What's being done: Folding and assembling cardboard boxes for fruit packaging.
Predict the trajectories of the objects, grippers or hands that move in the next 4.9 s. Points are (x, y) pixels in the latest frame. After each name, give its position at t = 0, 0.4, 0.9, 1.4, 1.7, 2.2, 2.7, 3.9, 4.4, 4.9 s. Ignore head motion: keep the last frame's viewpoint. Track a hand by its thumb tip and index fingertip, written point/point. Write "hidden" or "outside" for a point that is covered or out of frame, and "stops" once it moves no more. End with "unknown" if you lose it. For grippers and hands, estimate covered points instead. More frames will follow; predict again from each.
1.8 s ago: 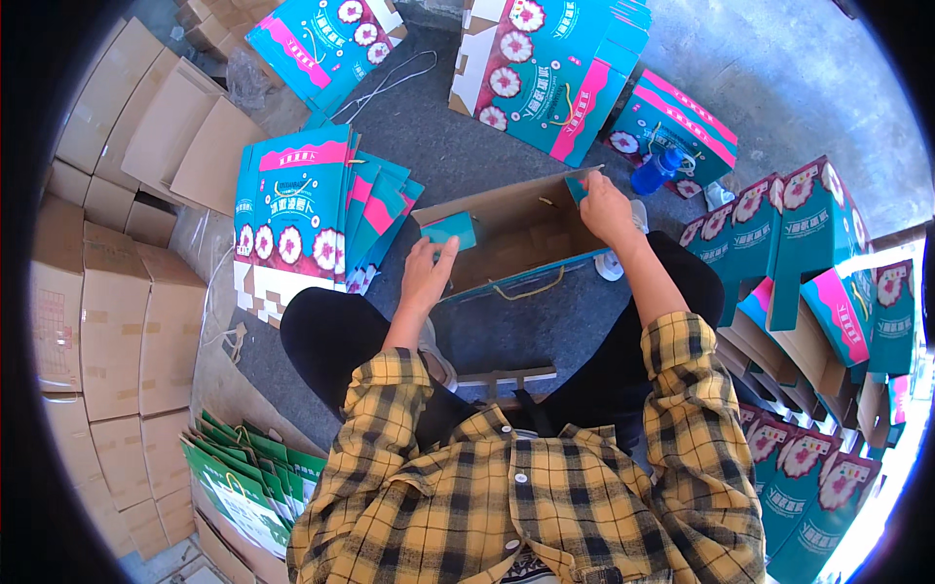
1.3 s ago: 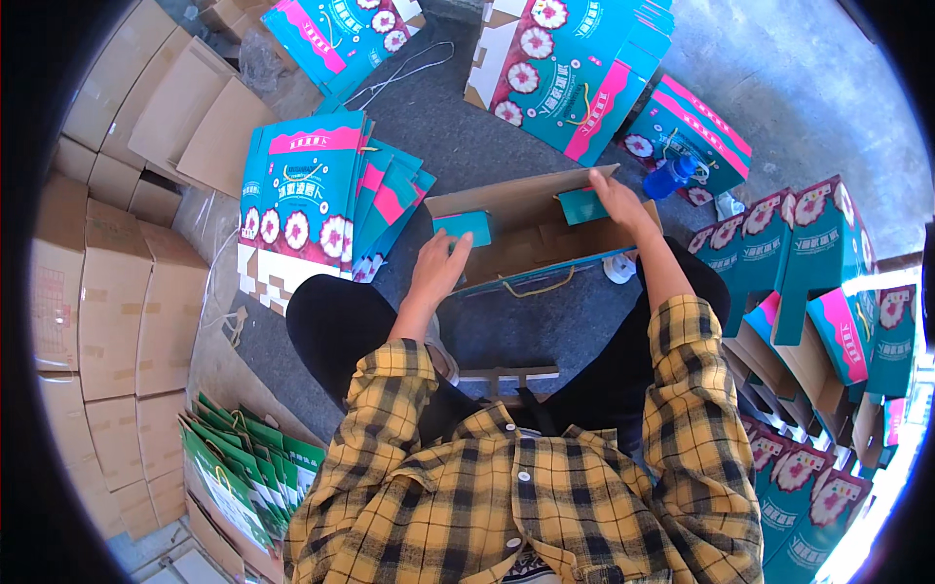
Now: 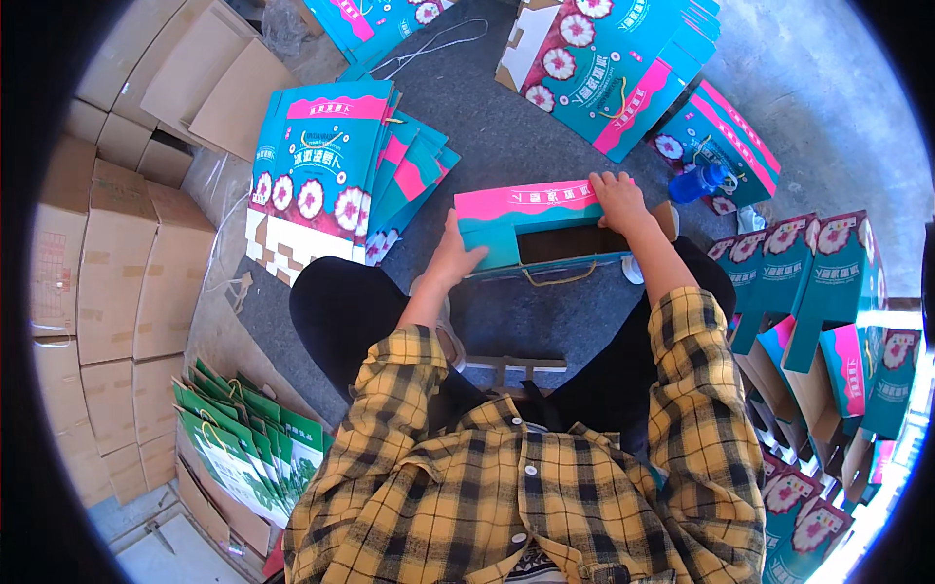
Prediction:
teal and pink fruit gift box: (548, 231) (548, 231) (554, 229) (575, 191) (747, 176) (876, 316) (883, 326) (888, 305) stops
left hand: (483, 238)/(450, 203) (486, 252)/(446, 205) (493, 252)/(467, 221) (493, 214)/(468, 182) (625, 203)/(608, 158) (846, 316)/(868, 263) (843, 336)/(873, 293) unknown
right hand: (603, 223)/(592, 170) (621, 189)/(621, 163) (624, 230)/(649, 214) (663, 201)/(692, 172) (821, 286)/(851, 278) (859, 403)/(869, 410) (861, 416)/(872, 429) unknown

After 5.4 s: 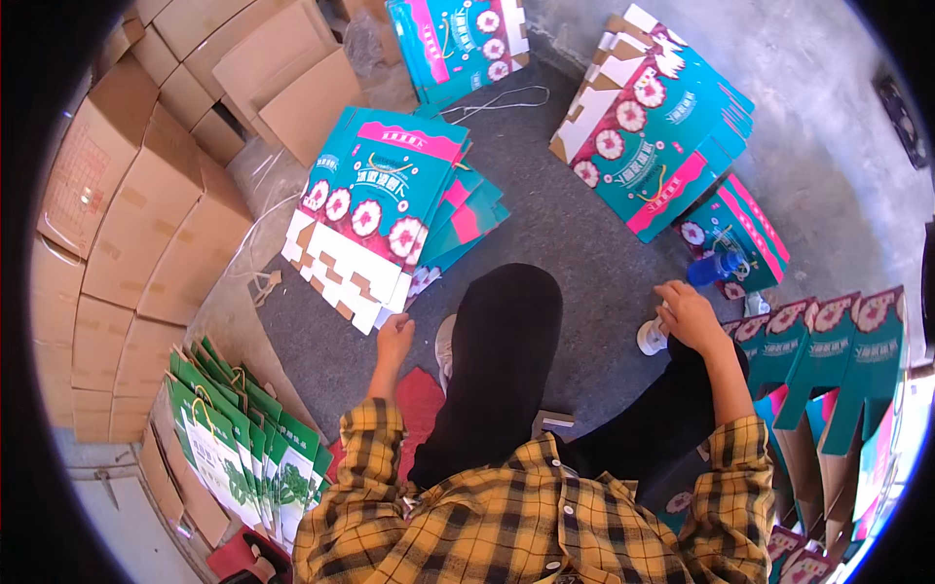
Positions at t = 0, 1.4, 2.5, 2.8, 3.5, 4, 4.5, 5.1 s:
teal and pink fruit gift box: (874, 365) (874, 365) (874, 365) (874, 365) (877, 396) (869, 451) (848, 483) (866, 444)
teal and pink fruit gift box: (375, 204) (378, 197) (402, 194) (410, 197) stops
stack of assembled teal gift boxes: (789, 372) (789, 372) (789, 372) (789, 372) (774, 386) (784, 425) (775, 445) (790, 431)
left hand: (412, 318)/(405, 312) (382, 279)/(383, 254) (471, 247)/(469, 232) (540, 263)/(540, 238) (561, 277)/(561, 249) (568, 275)/(569, 250) (555, 269)/(557, 248) (527, 277)/(523, 251)
right hand: (663, 306)/(661, 287) (642, 320)/(645, 308) (719, 302)/(724, 297) (696, 343)/(700, 340) (694, 380)/(697, 376) (711, 415)/(715, 408) (734, 430)/(735, 429) (714, 378)/(716, 369)

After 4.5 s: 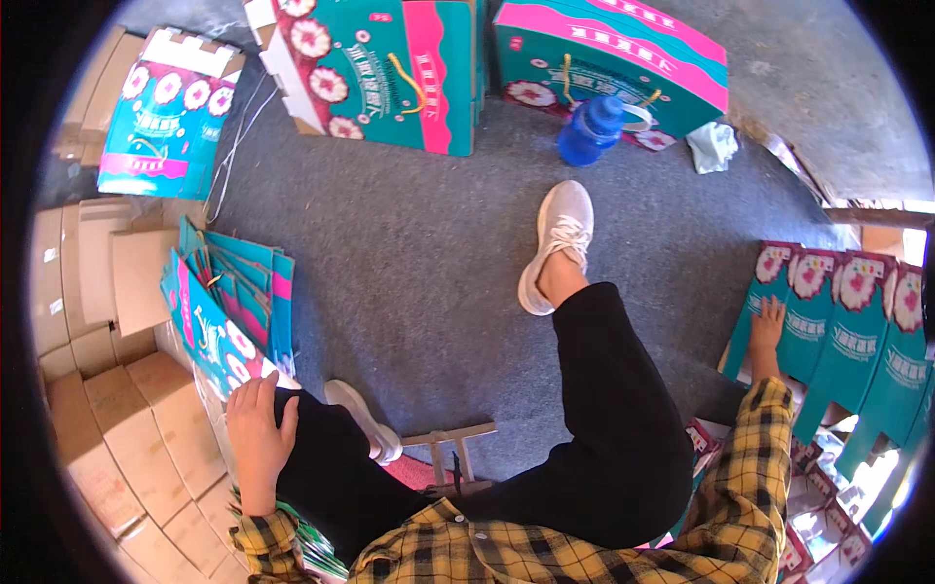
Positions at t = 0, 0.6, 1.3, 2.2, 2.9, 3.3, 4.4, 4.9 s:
teal and pink fruit gift box: (216, 339) (216, 339) (216, 339) (178, 331) (274, 386) (300, 437) (326, 430) (339, 403)
stack of assembled teal gift boxes: (818, 336) (831, 381) stops
left hand: (292, 395)/(275, 371) (263, 446)/(237, 429) (297, 454)/(280, 441) (251, 481)/(251, 466) (237, 435)/(196, 409) (319, 501)/(286, 459) (282, 432)/(286, 403) (295, 445)/(251, 397)
right hand: (758, 317)/(759, 312) (693, 290)/(693, 270) (290, 345)/(301, 308) (204, 340)/(215, 324) (410, 445)/(407, 422) (467, 507)/(444, 461) (329, 491)/(320, 445) (347, 356)/(357, 325)

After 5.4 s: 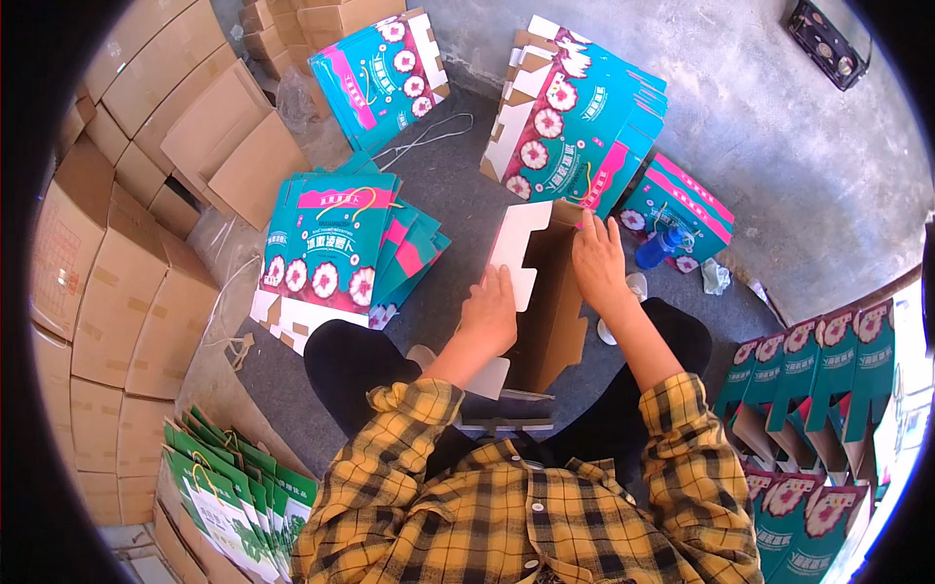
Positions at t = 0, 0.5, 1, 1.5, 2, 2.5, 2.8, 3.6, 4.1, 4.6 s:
teal and pink fruit gift box: (533, 299) (524, 298) (522, 302) (524, 303) (514, 301) (511, 303) (536, 303) stops
left hand: (501, 312)/(500, 263) (494, 315)/(510, 265) (495, 317)/(507, 265) (500, 321)/(495, 287) (503, 381)/(503, 351) (537, 379)/(523, 351) (504, 370)/(518, 347) (516, 359)/(494, 320) (520, 366)/(511, 326) (523, 370)/(513, 336)
right hand: (583, 246)/(586, 224) (550, 245)/(553, 230) (508, 413)/(515, 395) (514, 371)/(525, 357) (516, 343)/(526, 326) (562, 224)/(563, 219) (616, 246)/(628, 250) (621, 270)/(607, 282) (581, 339)/(571, 294) (581, 346)/(571, 311)

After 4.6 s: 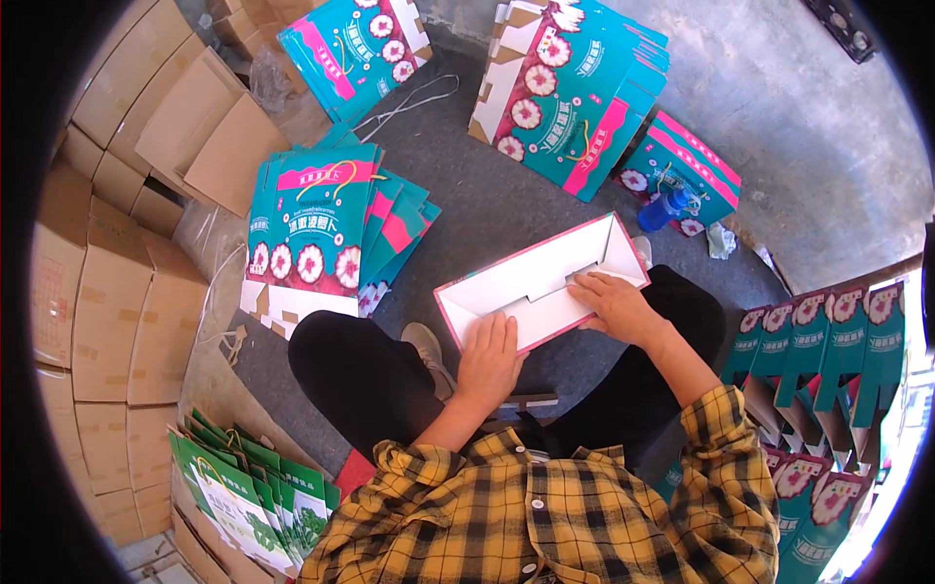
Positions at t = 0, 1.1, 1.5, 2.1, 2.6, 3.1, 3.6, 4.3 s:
teal and pink fruit gift box: (541, 285) (534, 287) (534, 286) (531, 305) (538, 227) (539, 260) (546, 282) (545, 281)
right hand: (586, 324)/(575, 286) (613, 268)/(612, 259) (632, 239)/(632, 226) (615, 224)/(604, 249) (657, 211)/(635, 214) (629, 230)/(608, 236) (602, 243)/(599, 238) (613, 218)/(613, 234)

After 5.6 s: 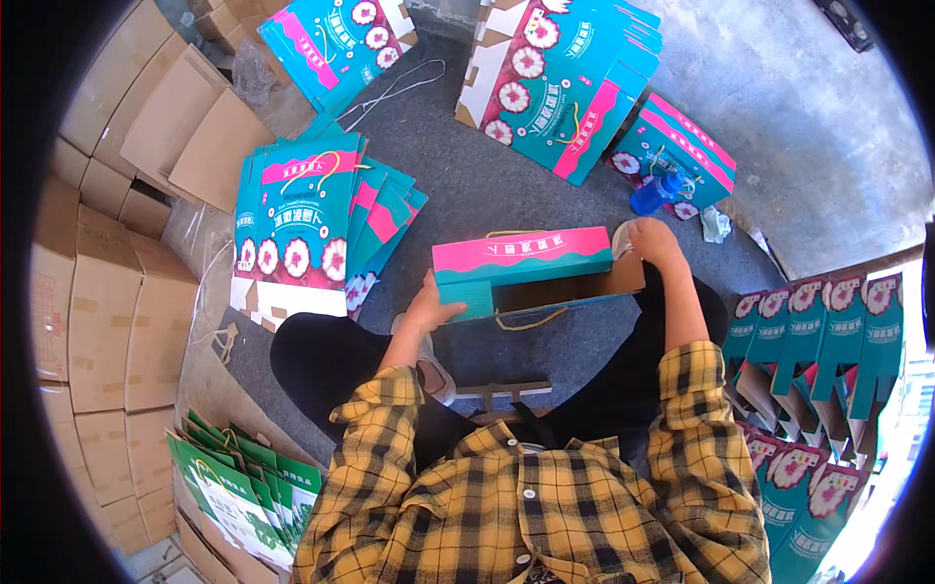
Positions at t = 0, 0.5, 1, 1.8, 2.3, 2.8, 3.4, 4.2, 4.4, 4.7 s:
teal and pink fruit gift box: (538, 274) (523, 276) (593, 190) (747, 268) (702, 307) (696, 301) (697, 294) (690, 298) stops
left hand: (457, 306)/(435, 266) (462, 308)/(445, 285) (488, 228)/(462, 203) (698, 249)/(692, 224) (662, 321)/(637, 305) (661, 328)/(646, 311) (645, 324)/(662, 287) (408, 331)/(384, 295) (371, 328)/(351, 304) (375, 341)/(370, 337)
right hand: (607, 235)/(614, 231) (588, 278)/(606, 264) (659, 174)/(683, 148) (755, 338)/(772, 336) (707, 367)/(726, 365) (688, 336)/(660, 342) (698, 323)/(684, 324) (677, 267)/(689, 256) (705, 219)/(702, 202) (597, 213)/(593, 198)

